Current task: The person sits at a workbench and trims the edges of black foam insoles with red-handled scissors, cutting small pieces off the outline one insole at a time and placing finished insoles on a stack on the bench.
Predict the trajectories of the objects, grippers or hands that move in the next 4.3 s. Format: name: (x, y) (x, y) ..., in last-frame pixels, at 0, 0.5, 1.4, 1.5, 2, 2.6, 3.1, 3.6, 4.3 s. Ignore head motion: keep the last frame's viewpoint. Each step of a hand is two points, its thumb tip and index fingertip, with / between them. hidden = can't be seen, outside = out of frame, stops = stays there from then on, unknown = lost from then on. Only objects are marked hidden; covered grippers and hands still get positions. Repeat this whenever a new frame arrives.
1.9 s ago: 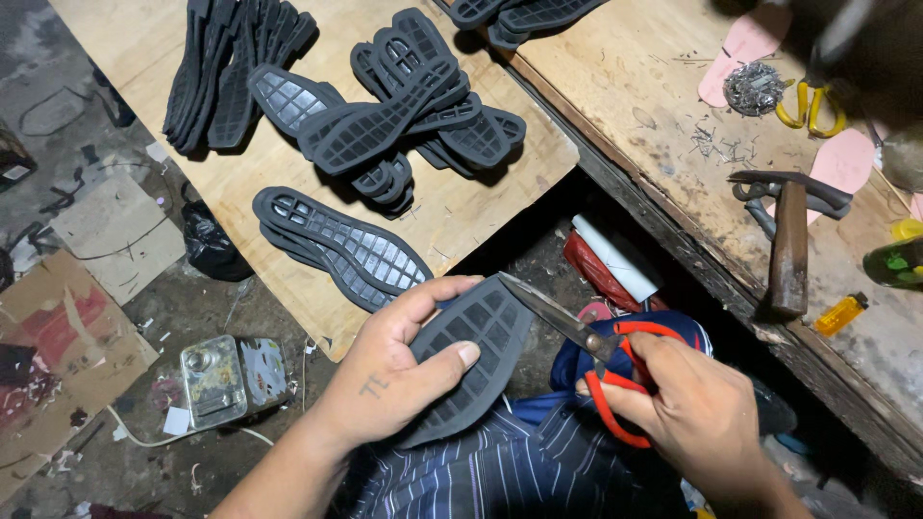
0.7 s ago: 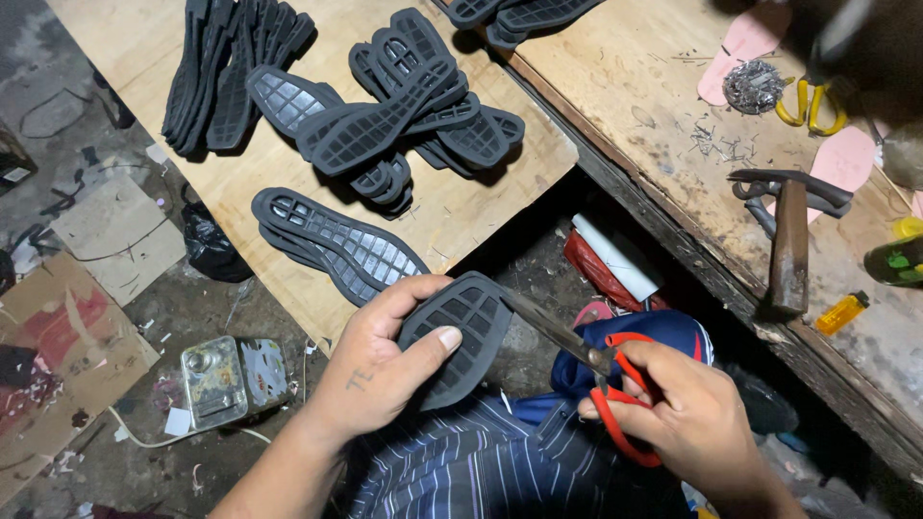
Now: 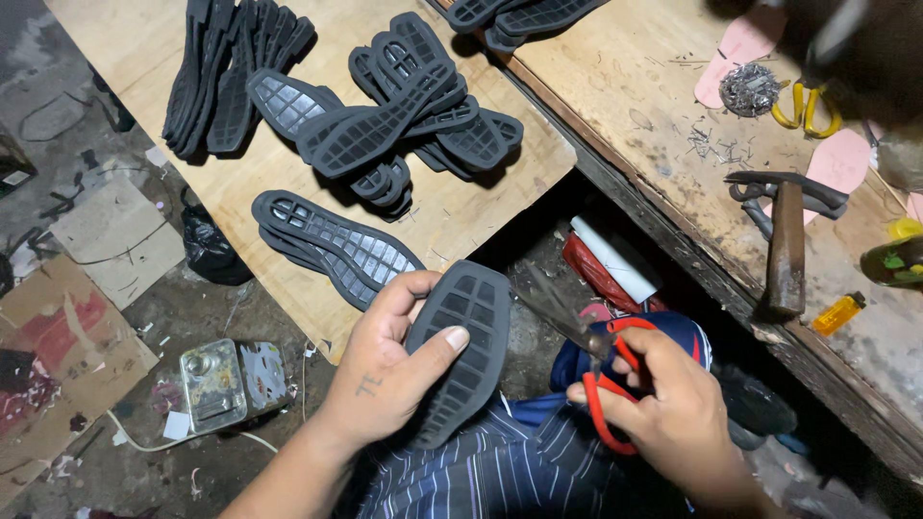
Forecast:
black foam insole: (459, 350) (488, 342) (465, 348) (465, 350) (468, 350) (470, 353) (484, 351) (488, 351) (458, 344)
red-handled scissors: (594, 345) (570, 357) (589, 338) (587, 339) (592, 338) (581, 359) (580, 341) (609, 352) (640, 334)
left hand: (458, 338)/(459, 290) (481, 330)/(473, 290) (466, 334)/(461, 297) (466, 336)/(461, 297) (472, 337)/(469, 301) (470, 334)/(470, 299) (484, 343)/(474, 302) (493, 349)/(491, 304) (477, 361)/(484, 284)
right hand: (580, 397)/(621, 343) (553, 409)/(585, 353) (572, 379)/(623, 340) (573, 379)/(622, 338) (575, 374)/(628, 331) (569, 412)/(594, 360) (565, 381)/(614, 345) (579, 374)/(602, 330) (593, 395)/(587, 336)

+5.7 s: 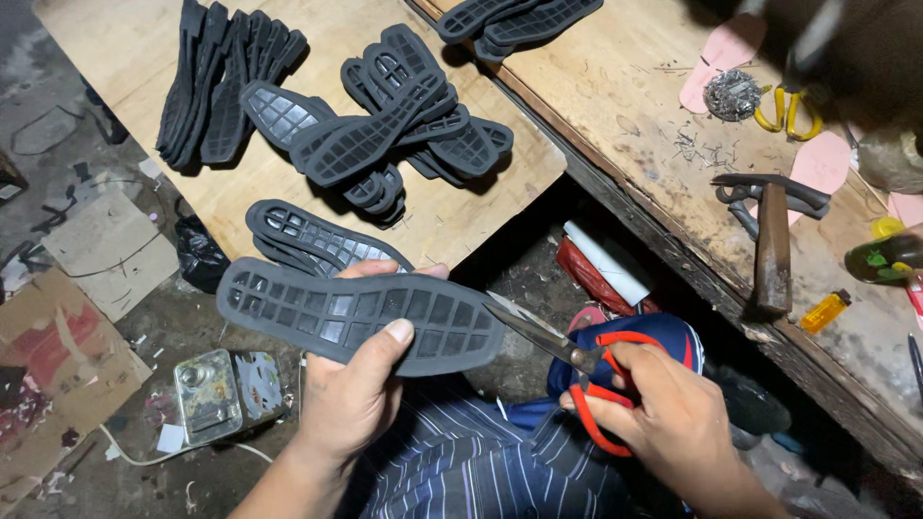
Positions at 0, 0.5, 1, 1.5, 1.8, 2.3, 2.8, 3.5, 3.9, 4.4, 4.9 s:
black foam insole: (361, 316) (376, 313) (391, 319) (409, 319) (419, 318) (425, 321) (424, 327) (426, 332) (404, 317) (423, 324) (420, 322)
red-handled scissors: (580, 358) (583, 361) (582, 364) (577, 362) (581, 365) (584, 356) (572, 372) (567, 374) (575, 364) (551, 369) (548, 370)
left hand: (403, 328)/(398, 266) (416, 332)/(412, 270) (431, 345)/(438, 282) (450, 357)/(456, 282) (453, 357)/(454, 265) (458, 364)/(458, 262) (453, 375)/(463, 276) (461, 389)/(472, 282) (402, 302)/(427, 272) (429, 322)/(449, 290) (428, 322)/(445, 288)
right hand: (570, 404)/(611, 349) (576, 411)/(610, 354) (576, 414)/(606, 357) (575, 410)/(605, 355) (581, 412)/(604, 350) (573, 404)/(602, 345) (570, 422)/(590, 369) (564, 422)/(584, 362) (561, 413)/(592, 355) (552, 413)/(575, 358) (549, 416)/(569, 364)

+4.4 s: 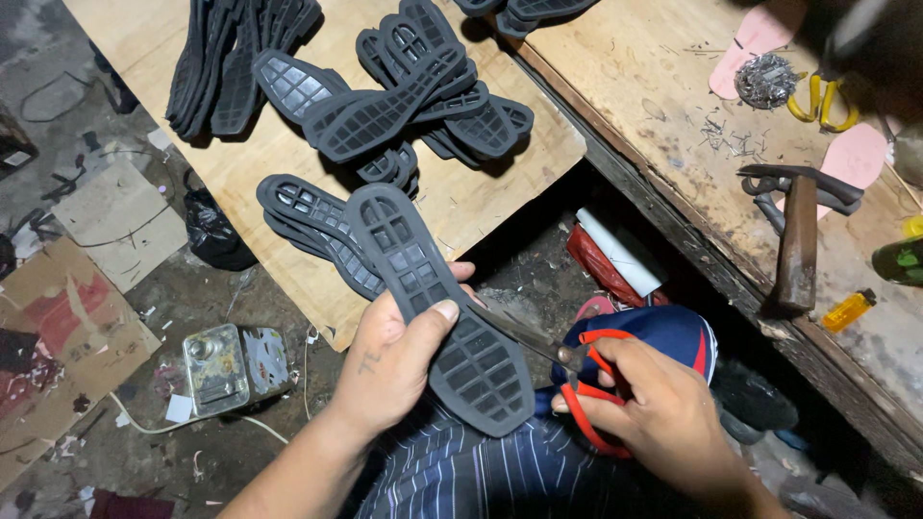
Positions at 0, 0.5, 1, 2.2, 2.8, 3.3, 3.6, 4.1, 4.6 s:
black foam insole: (438, 308) (435, 307) (434, 300) (434, 297) (451, 311) (456, 310) (456, 313) (461, 315) (466, 321)
left hand: (446, 307)/(466, 275) (444, 306)/(463, 272) (427, 289)/(446, 264) (440, 296)/(457, 280) (443, 296)/(462, 283) (454, 301)/(470, 287) (458, 306)/(475, 294) (461, 316)/(494, 320) (472, 329)/(503, 333)
right hand: (567, 404)/(592, 349) (563, 407)/(587, 355) (558, 406)/(587, 357) (558, 406)/(585, 356) (564, 399)/(589, 350) (559, 394)/(590, 349) (555, 398)/(587, 352) (546, 388)/(581, 341) (546, 394)/(579, 343)

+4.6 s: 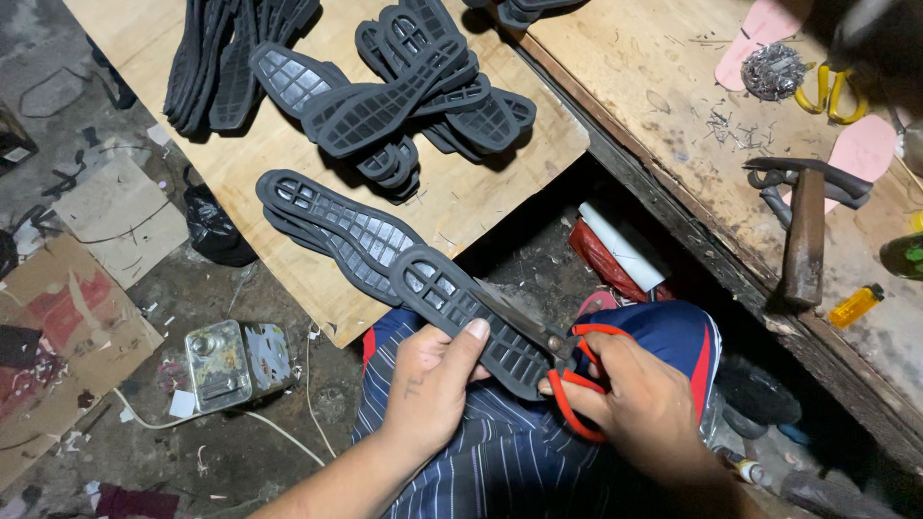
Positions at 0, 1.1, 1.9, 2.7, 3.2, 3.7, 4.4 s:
black foam insole: (470, 319) (480, 324) (444, 292) (457, 303) (456, 306) (440, 328) (441, 275)
red-handled scissors: (558, 346) (559, 345) (571, 358) (565, 401) (566, 398) (550, 405) (574, 348)
left hand: (476, 326)/(508, 330) (498, 346)/(522, 351) (388, 254)/(451, 226) (463, 316)/(444, 250) (467, 319)/(451, 270) (374, 271)/(469, 253) (461, 311)/(443, 232)
right hand: (551, 392)/(585, 340) (546, 390)/(585, 340) (562, 394)/(567, 362) (565, 440)/(554, 412) (564, 441)/(558, 413) (564, 449)/(550, 415) (581, 394)/(555, 358)

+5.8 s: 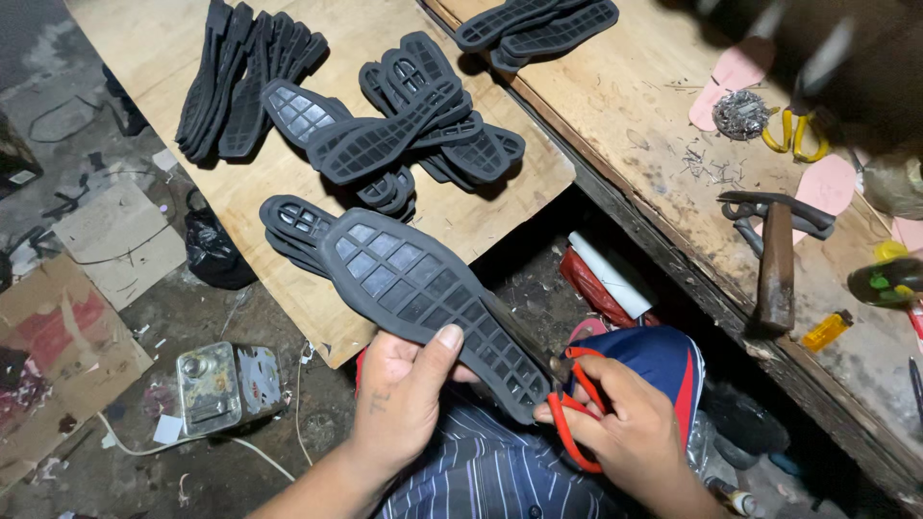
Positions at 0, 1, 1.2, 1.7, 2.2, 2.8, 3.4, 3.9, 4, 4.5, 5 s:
black foam insole: (433, 306) (430, 312) (432, 314) (437, 315) (465, 335) (467, 336) (473, 338) (472, 337) (472, 336) (474, 334) (411, 345)
red-handled scissors: (560, 369) (553, 373) (552, 372) (560, 365) (553, 358) (555, 354) (561, 355) (566, 348) (574, 347) (570, 342) (574, 352)
left hand: (450, 332)/(469, 320) (445, 333)/(459, 316) (444, 332)/(465, 317) (458, 343)/(476, 321) (482, 372)/(492, 351) (489, 374)/(502, 354) (486, 372)/(499, 344) (488, 371)/(499, 348) (487, 371)/(498, 346) (490, 373)/(505, 342) (391, 292)/(432, 298)
right hand: (541, 416)/(570, 368) (537, 422)/(559, 369) (536, 420)/(558, 365) (540, 413)/(571, 363) (536, 396)/(574, 360) (537, 396)/(575, 358) (549, 401)/(572, 353) (552, 389)/(581, 348) (555, 391)/(587, 347) (554, 387)/(584, 340) (561, 398)/(585, 355)

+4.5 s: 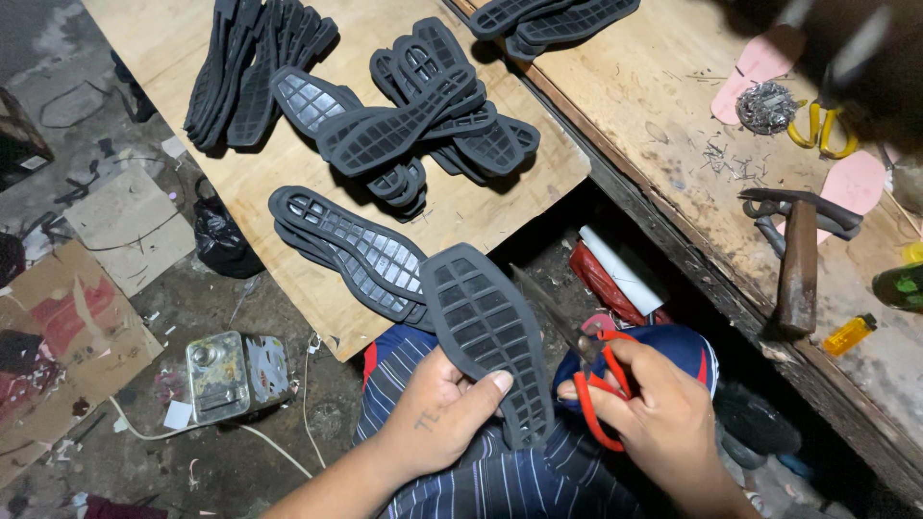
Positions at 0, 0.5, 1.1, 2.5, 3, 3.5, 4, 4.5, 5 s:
black foam insole: (487, 339) (422, 348) (414, 352) (460, 344) (457, 343) (465, 347) stops
red-handled scissors: (586, 347) (588, 356) (566, 368) (557, 367) stops
left hand: (504, 379)/(519, 347) (402, 293)/(444, 300) (406, 303)/(468, 304) (456, 338)/(477, 313) (452, 333)/(474, 303) (463, 341)/(485, 323) (464, 346)/(486, 329) (461, 347)/(483, 328) (470, 352)/(489, 334)
right hand: (569, 393)/(600, 345) (573, 403)/(599, 358) (555, 414)/(577, 368) (538, 417)/(574, 365) (537, 408)/(578, 362) stops

